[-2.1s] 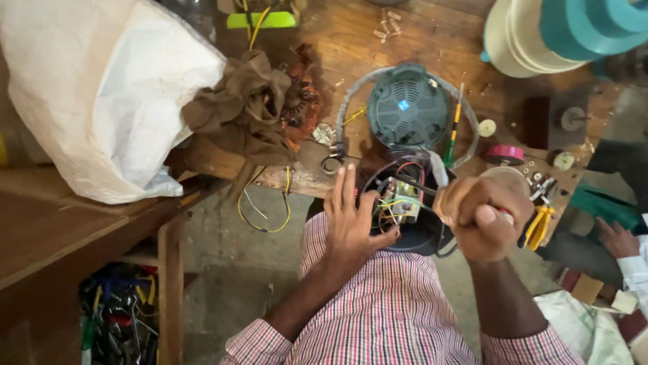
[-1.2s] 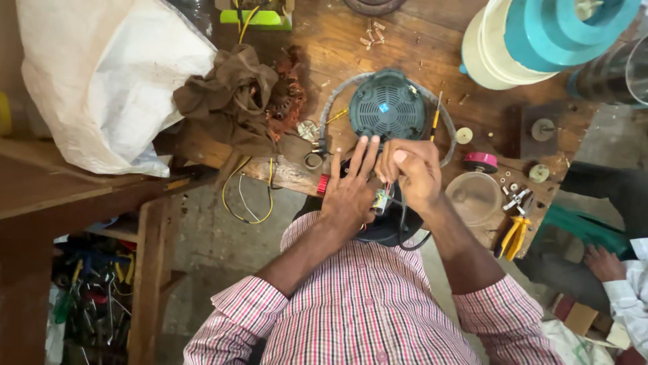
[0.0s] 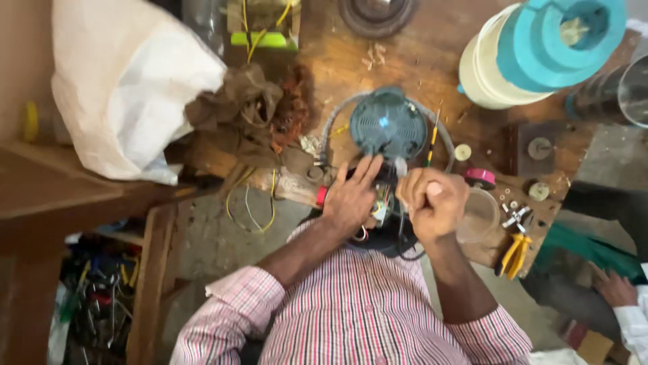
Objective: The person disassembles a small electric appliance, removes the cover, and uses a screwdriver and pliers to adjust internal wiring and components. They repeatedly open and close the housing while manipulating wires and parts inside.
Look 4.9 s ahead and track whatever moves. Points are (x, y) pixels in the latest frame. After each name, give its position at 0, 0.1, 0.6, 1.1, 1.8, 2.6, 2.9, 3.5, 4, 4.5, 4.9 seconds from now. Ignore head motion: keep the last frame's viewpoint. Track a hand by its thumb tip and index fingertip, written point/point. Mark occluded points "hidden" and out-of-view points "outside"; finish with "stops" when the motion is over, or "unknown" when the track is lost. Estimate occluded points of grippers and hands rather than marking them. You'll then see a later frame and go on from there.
round maroon and black mixer motor housing: (375, 208) (374, 209) (374, 203) (372, 206) (363, 210) (365, 206) (364, 205) (361, 203) (365, 205) (366, 207) (364, 201)
long red-handled screwdriver: (413, 190) (402, 186) (465, 213) (447, 306) (399, 296) (400, 286) (404, 283) (414, 280) (421, 293) (411, 251) (420, 248)
left hand: (367, 225)/(368, 199) (368, 227)/(366, 202) (368, 221)/(361, 193) (370, 221)/(356, 190) (369, 221)/(355, 192) (368, 216)/(355, 186) (365, 217)/(352, 186) (363, 218)/(357, 181) (373, 216)/(366, 174) (368, 223)/(362, 185) (363, 218)/(360, 181)
right hand: (425, 177)/(410, 198) (424, 176)/(411, 197) (553, 228)/(493, 235) outside/(485, 346) (395, 302)/(390, 304) (396, 293)/(391, 288) (409, 289)/(401, 291) (419, 293)/(407, 296) (426, 313)/(414, 299) (433, 265)/(413, 258) (440, 268)/(413, 260)

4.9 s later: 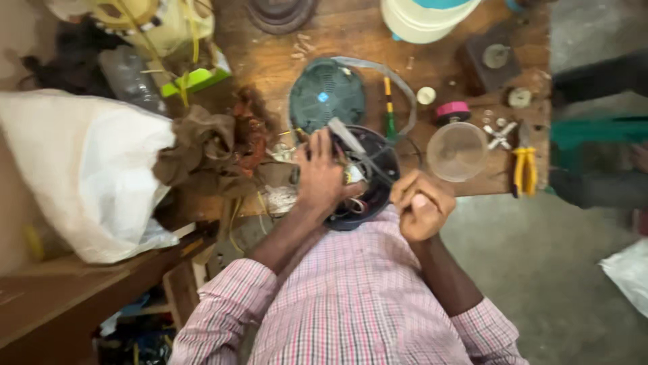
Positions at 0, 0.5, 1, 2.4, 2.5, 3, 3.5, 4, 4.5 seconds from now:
round maroon and black mixer motor housing: (351, 176) (355, 178) (355, 178) (350, 178) (350, 178) (346, 173) (346, 164) stops
long red-handled screwdriver: (405, 193) (422, 194) (410, 195) (416, 189) (435, 198) (509, 186) (347, 144) (335, 134) (325, 137)
left hand: (357, 192)/(339, 159) (362, 188)/(342, 156) (364, 190)/(340, 159) (361, 192)/(342, 154) (358, 192)/(338, 160) (322, 186)/(312, 188) (361, 193)/(347, 168) (357, 173)/(352, 165) (359, 165)/(355, 160)
right hand: (428, 202)/(407, 208) (456, 204)/(431, 209) (431, 197)/(412, 201) (443, 189)/(419, 198) (476, 204)/(440, 207) (625, 228)/(543, 215) (395, 142)/(380, 146) (368, 108)/(371, 130) (338, 110)/(351, 135)

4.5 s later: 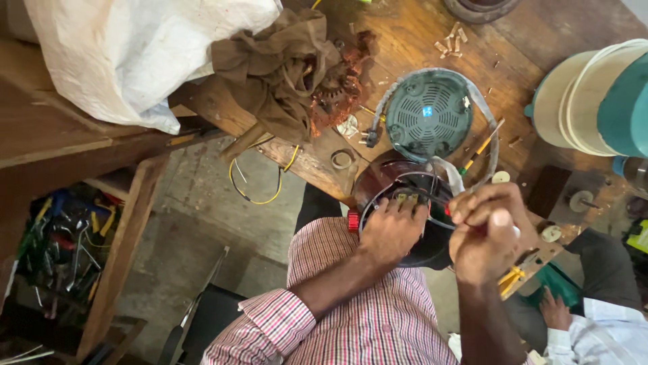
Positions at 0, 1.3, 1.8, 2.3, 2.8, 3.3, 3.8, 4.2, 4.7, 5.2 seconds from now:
round maroon and black mixer motor housing: (407, 211) (401, 225) (408, 228) (407, 227) (415, 238) (413, 233) (410, 242) (397, 232) (391, 225) (389, 228)
long red-handled screwdriver: (451, 209) (464, 239) (575, 303) (567, 326) (576, 341) (539, 320) outside (419, 353) (420, 340) (416, 338)
left hand: (419, 218)/(417, 209) (407, 238)/(412, 222) (412, 253)/(414, 221) (417, 206)/(412, 189) (418, 218)/(408, 205) (399, 278)/(411, 252) (402, 264)/(411, 231) (395, 253)/(400, 213) (384, 245)/(393, 206) (382, 242)/(393, 208)
right hand: (502, 214)/(473, 226) (472, 226)/(464, 241) outside outside outside outside outside outside outside/(404, 342) (416, 353)/(397, 331)

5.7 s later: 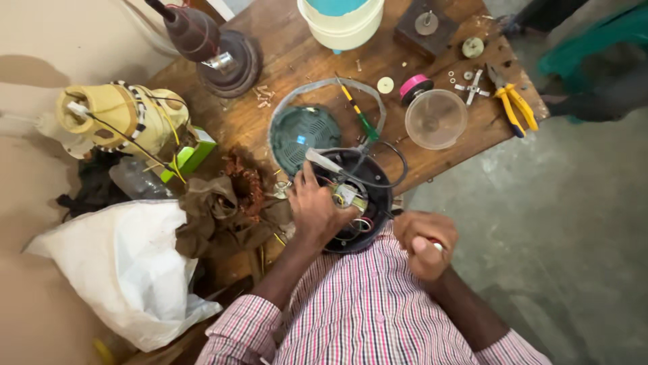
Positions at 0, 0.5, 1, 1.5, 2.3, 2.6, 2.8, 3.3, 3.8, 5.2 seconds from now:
round maroon and black mixer motor housing: (344, 200) (346, 198) (344, 197) (345, 197) (340, 187) (325, 180) (327, 185) (342, 200) (344, 198) (335, 192)
long red-handled screwdriver: (410, 227) (406, 232) (418, 220) (424, 215) (444, 215) (452, 232) (429, 230) (417, 230) (397, 210) hidden
left hand: (356, 209)/(329, 188) (355, 206)/(331, 186) (353, 201)/(333, 172) (353, 211)/(329, 185) (344, 200)/(325, 177) (332, 191)/(317, 164) (336, 194)/(318, 170) (350, 208)/(331, 178) (347, 211)/(330, 186) (224, 211)/(207, 211)
right hand: (416, 245)/(409, 250) (413, 246)/(415, 253) (426, 229)/(418, 243) (449, 245)/(429, 238) (531, 252)/(484, 246) (519, 286)/(474, 278) (458, 279)/(427, 268) (438, 263)/(421, 256) (409, 219)/(395, 221) unknown

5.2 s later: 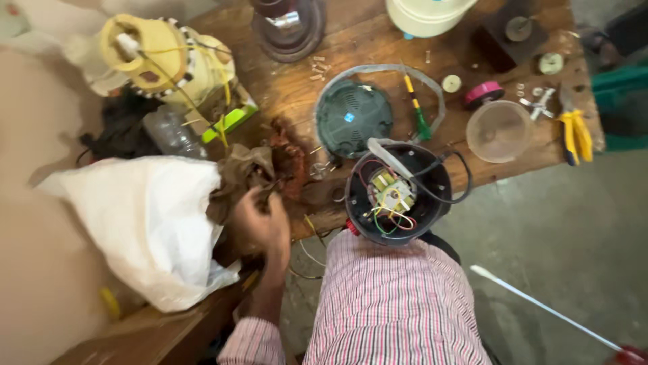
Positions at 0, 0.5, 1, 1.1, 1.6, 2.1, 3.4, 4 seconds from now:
round maroon and black mixer motor housing: (395, 193) (395, 193) (395, 193) (395, 193) (395, 193) (395, 193) (398, 171) (397, 144)
long red-handled screwdriver: hidden (534, 331) (564, 309) (575, 297) (583, 266) (492, 198) (469, 122) (469, 122)
left hand: (273, 188)/(255, 184) (225, 191)/(219, 192) (249, 215)/(226, 217) (282, 230)/(260, 229) (384, 293)/(363, 283) (397, 326)/(386, 324) (384, 238)/(383, 230) (349, 177)/(372, 157)

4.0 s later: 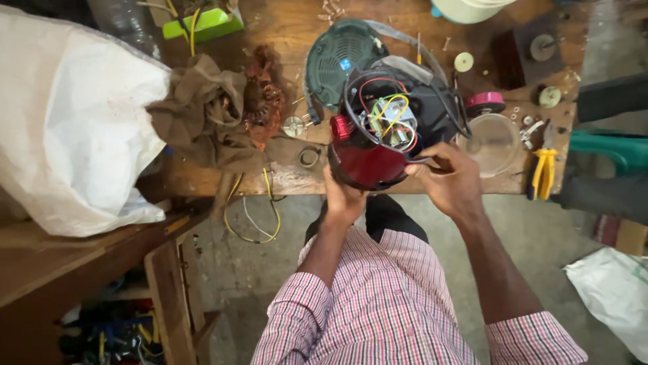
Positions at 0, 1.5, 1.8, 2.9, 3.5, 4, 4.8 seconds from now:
round maroon and black mixer motor housing: (391, 124) (389, 154) (394, 158) (396, 136) (407, 162) stops
left hand: (325, 144)/(355, 130) (381, 173)/(383, 159) (372, 175)/(381, 160) (338, 191)/(347, 189) (348, 185)/(338, 171) (372, 164)/(359, 154) (374, 169)/(365, 157)
right hand: (402, 164)/(413, 154) (418, 201)/(428, 182) (425, 201)/(429, 188) (425, 194)/(432, 177) (467, 213)/(459, 211) (458, 252)/(445, 235) (453, 235)/(447, 223)

